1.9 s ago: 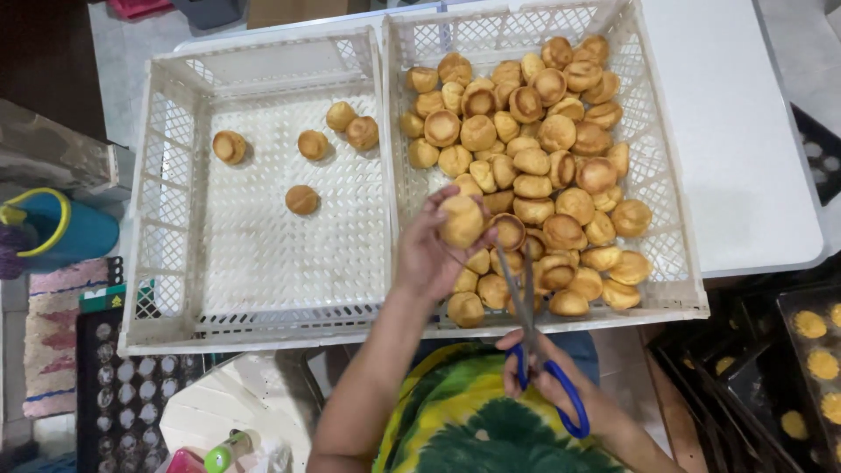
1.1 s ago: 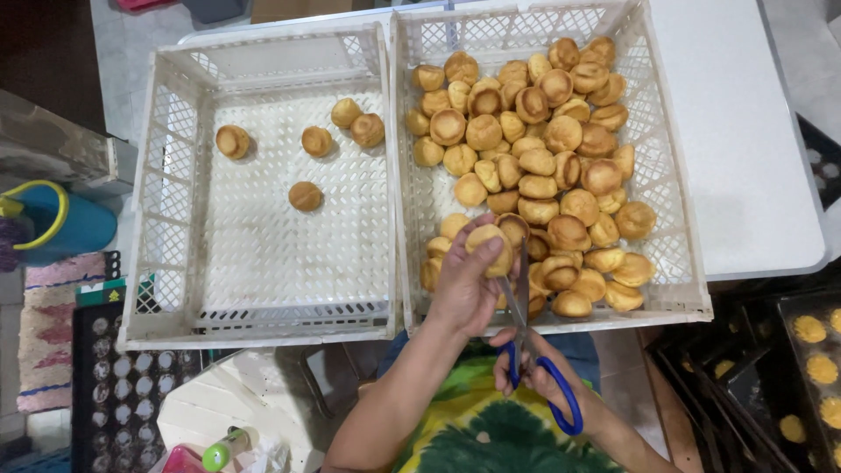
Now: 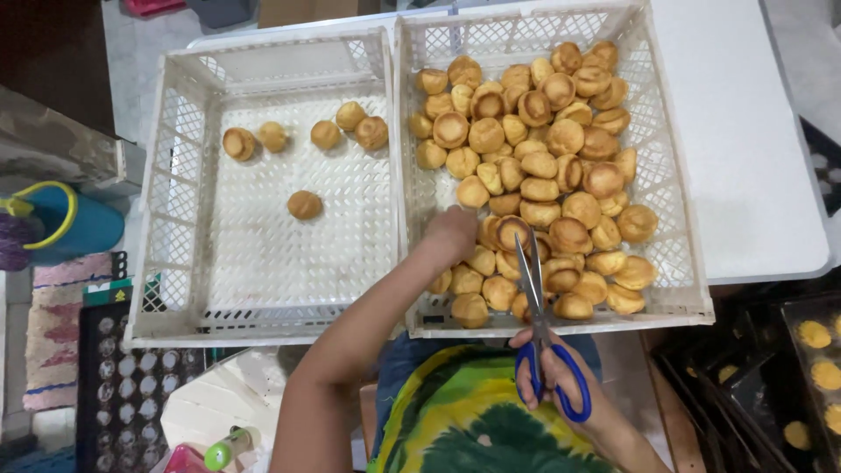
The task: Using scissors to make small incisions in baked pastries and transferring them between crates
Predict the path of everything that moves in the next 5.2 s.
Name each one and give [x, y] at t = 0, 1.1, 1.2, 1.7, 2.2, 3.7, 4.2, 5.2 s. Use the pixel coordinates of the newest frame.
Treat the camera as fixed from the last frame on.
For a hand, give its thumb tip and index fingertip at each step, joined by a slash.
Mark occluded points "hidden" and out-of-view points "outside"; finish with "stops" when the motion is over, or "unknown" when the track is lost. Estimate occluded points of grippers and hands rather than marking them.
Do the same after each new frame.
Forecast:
blue-handled scissors: [540, 326] [518, 339] [514, 339] [521, 330] [524, 335] [510, 337] [510, 339] [527, 329]
round golden pastry: hidden [465, 220] [465, 221] [497, 261] [435, 221] [255, 141] stops
round golden pastry: [453, 230] [453, 230] [453, 230] [453, 230] hidden [467, 213] [467, 220] [501, 258]
left hand: [468, 248]/[469, 231] [471, 211]/[467, 194] [472, 212]/[467, 195] [506, 258]/[499, 236] [460, 232]/[438, 195] [466, 208]/[460, 186] [455, 208]/[463, 190] [505, 254]/[499, 235]
right hand: [545, 349]/[513, 344] [531, 381]/[492, 352] [528, 381]/[490, 352] [533, 357]/[494, 338] [531, 363]/[498, 355] [522, 372]/[483, 350] [517, 379]/[483, 349] [531, 356]/[500, 343]

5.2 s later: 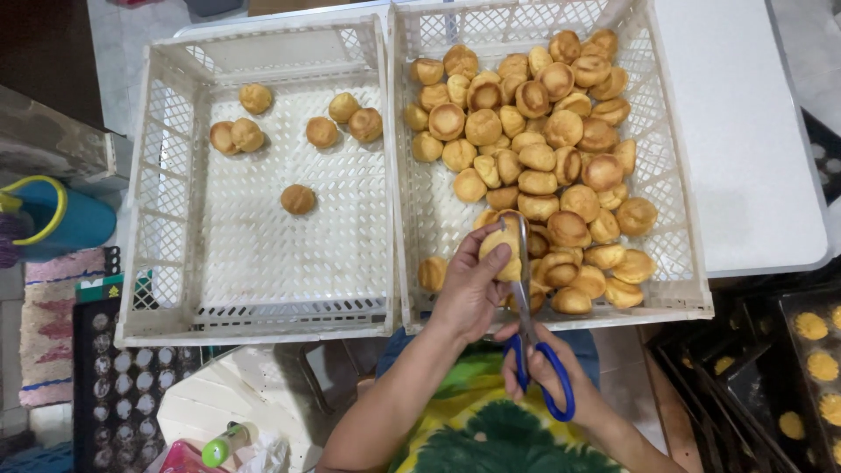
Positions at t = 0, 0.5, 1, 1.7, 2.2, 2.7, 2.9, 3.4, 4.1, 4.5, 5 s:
blue-handled scissors: [527, 325] [545, 315] [544, 322] [518, 336] [527, 329] [525, 330] [531, 337] [514, 346] [552, 331] [544, 333] [523, 340]
round golden pastry: [501, 255] [305, 154] stops
round golden pastry: [432, 273] [432, 273] [484, 220] [480, 217] [501, 253] [485, 244] [475, 244] [444, 249] [228, 164] stops
round golden pastry: [426, 146] [426, 146] [426, 146] [426, 146] [426, 146] [426, 146] [426, 146] [426, 146] [458, 173] [478, 191] [484, 217]
left hand: [505, 248]/[498, 229] [425, 227]/[435, 223] [495, 241]/[469, 205] [482, 210]/[478, 184] [506, 246]/[499, 226] [497, 240]/[487, 215] [496, 257]/[489, 216] [462, 277]/[474, 235] [431, 151]/[433, 107] [488, 186]/[492, 169] [477, 200]/[485, 186]
right hand: [531, 352]/[499, 339] [555, 333]/[514, 329] [539, 354]/[515, 336] [526, 378]/[490, 347] [535, 365]/[497, 339] [530, 365]/[501, 349] [552, 372]/[503, 361] [524, 383]/[491, 373] [556, 360]/[524, 352] [551, 377]/[512, 346] [537, 384]/[495, 354]

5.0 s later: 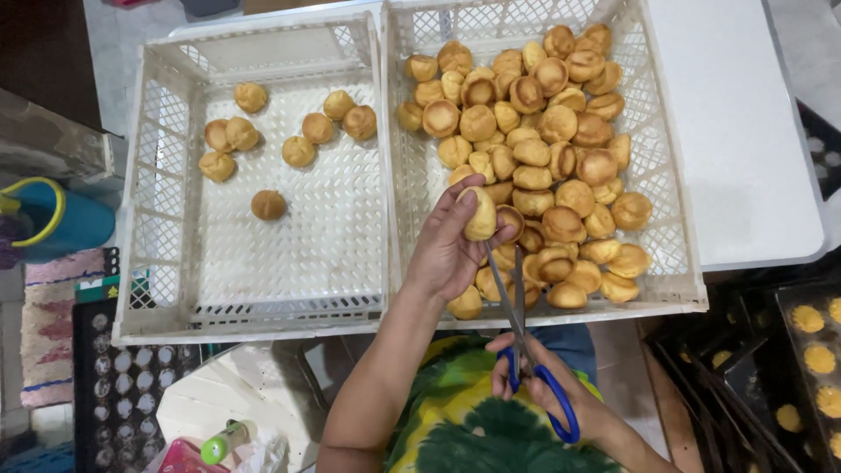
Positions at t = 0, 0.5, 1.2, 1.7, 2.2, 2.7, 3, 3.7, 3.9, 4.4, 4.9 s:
blue-handled scissors: [519, 335] [521, 328] [530, 334] [521, 340] [532, 323] [535, 323] [517, 330] [513, 334] [518, 328] [524, 321] [526, 330]
round golden pastry: [478, 213] [492, 238] [481, 242] [468, 251] [328, 157] stops
golden pastry with browned base: [440, 118] [440, 118] [440, 118] [440, 118] [444, 119] [473, 130] [459, 194] [469, 209] [486, 230] [493, 244] [477, 234]
left hand: [471, 196]/[480, 182] [490, 224]/[496, 207] [497, 244]/[499, 212] [483, 273]/[498, 234] [406, 145]/[450, 109] [475, 160]/[460, 114] [468, 194]/[455, 165] [474, 203]/[465, 180] [492, 226]/[476, 205] [508, 247]/[489, 220] [497, 256]/[484, 210]
right hand: [532, 379]/[492, 350] [531, 369]/[491, 341] [540, 374]/[506, 360] [532, 375]/[498, 366] [541, 351]/[507, 352] [533, 357]/[510, 342] [526, 378]/[488, 341] [525, 377]/[488, 349] [529, 370]/[492, 338] [531, 359]/[496, 339] [543, 366]/[497, 356]

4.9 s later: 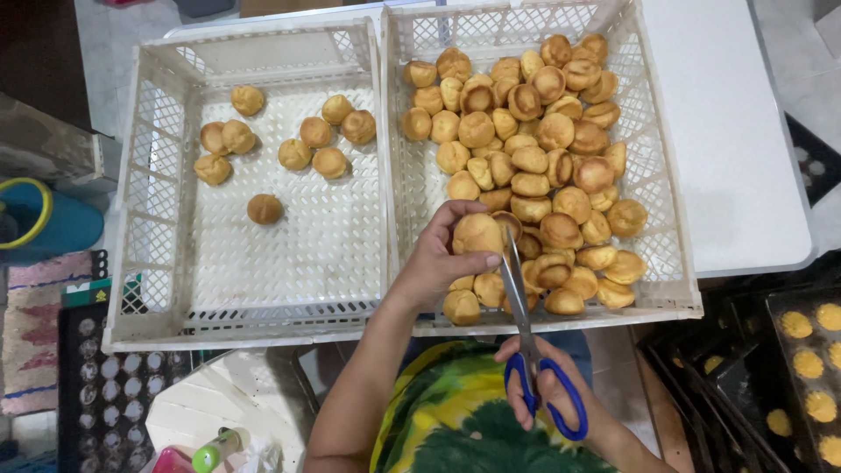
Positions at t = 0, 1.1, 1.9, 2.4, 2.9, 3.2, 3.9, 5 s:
blue-handled scissors: [526, 335] [559, 325] [510, 337] [513, 330] [519, 327] [523, 337] [532, 335] [522, 333]
golden pastry with browned base: [478, 239] [222, 190] stops
round golden pastry: [417, 125] hidden [460, 211] [477, 236] [485, 252] [473, 249] [334, 182] [239, 163]
round golden pastry: [452, 156] [452, 156] [452, 156] [452, 156] [452, 156] [452, 156] [452, 156] [466, 204]
left hand: [497, 261]/[484, 215] [428, 123]/[429, 119] [466, 201]/[460, 176] [484, 230]/[476, 209] [506, 258]/[491, 229] [492, 275]/[491, 220] [361, 191]/[314, 156] [474, 202]/[469, 175]
right hand: [543, 370]/[496, 361] [569, 350]/[528, 344] [524, 379]/[483, 352] [524, 373]/[487, 346] [519, 360]/[494, 348] [538, 364]/[494, 363] [548, 365]/[506, 360] [533, 373]/[493, 345]

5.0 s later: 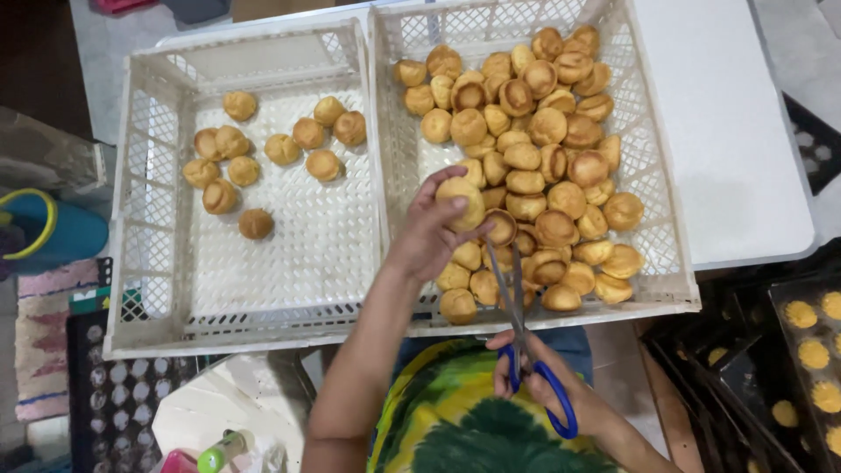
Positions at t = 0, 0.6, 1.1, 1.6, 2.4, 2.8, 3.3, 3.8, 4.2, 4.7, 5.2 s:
blue-handled scissors: [519, 334] [509, 337] [519, 331] [551, 322] [554, 324] [531, 320] [508, 339] [508, 341] [518, 331] [525, 339] [522, 343]
round golden pastry: [460, 205] [469, 230] [490, 257] [294, 172] [269, 178] stops
round golden pastry: [468, 127] [468, 127] [468, 127] [468, 127] [475, 165] [480, 188] [463, 205] [462, 209] [488, 243] [480, 241] [461, 252]
left hand: [468, 202]/[462, 176] [479, 222]/[471, 201] [508, 262]/[497, 229] [299, 183]/[288, 156] [456, 145]/[443, 112] [483, 215]/[473, 166] [472, 196]/[461, 173] [465, 198]/[459, 181] [494, 236]/[486, 214] [488, 240]/[489, 205] [476, 269]/[495, 224]
right hand: [531, 374]/[491, 346] [525, 379]/[482, 351] [533, 372]/[493, 352] [563, 347]/[520, 344] [558, 346]/[527, 341] [529, 358]/[503, 338] [519, 383]/[480, 349] [518, 384]/[479, 354] [527, 371]/[488, 339] [540, 380]/[494, 360] [534, 378]/[497, 370]

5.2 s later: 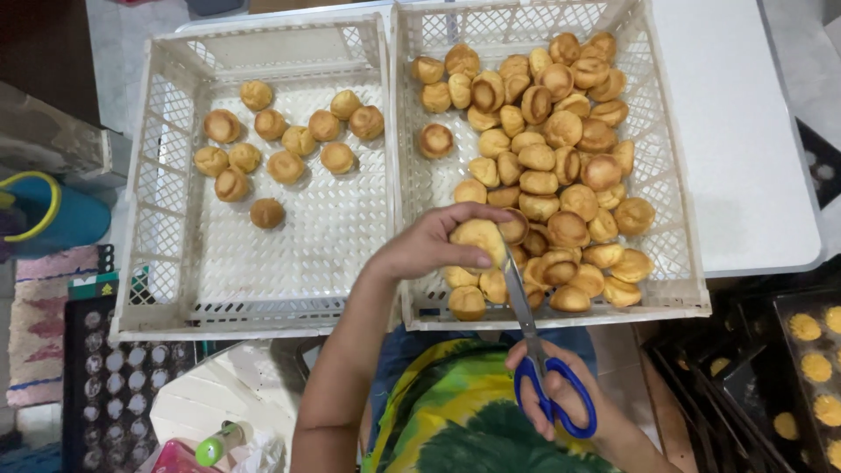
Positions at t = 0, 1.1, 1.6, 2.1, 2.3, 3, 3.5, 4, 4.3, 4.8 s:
blue-handled scissors: [532, 339] [546, 327] [567, 332] [525, 339] [518, 341] [519, 348] [525, 334] [528, 338] [528, 335] [533, 331]
round golden pastry: [478, 244] [202, 217] stops
round golden pastry: [460, 91] [460, 91] [461, 137] [462, 193] [465, 207] [480, 227] [501, 251] [486, 240] [490, 252] [295, 223]
left hand: [490, 263]/[511, 220] [230, 164]/[227, 178] [460, 92]/[464, 83] [484, 195]/[473, 162] [479, 215]/[466, 179] [477, 214]/[481, 197] [498, 237]/[503, 223] [504, 247]/[502, 212] [509, 271]/[517, 232] [318, 233]/[292, 207]
right hand: [545, 373]/[506, 366] [561, 345]/[520, 349] [576, 357]/[537, 353] [531, 375]/[500, 353] [527, 377]/[490, 351] [530, 388]/[491, 357] [523, 365]/[498, 345] [541, 372]/[499, 359] [538, 360]/[497, 354] [542, 357]/[507, 351]

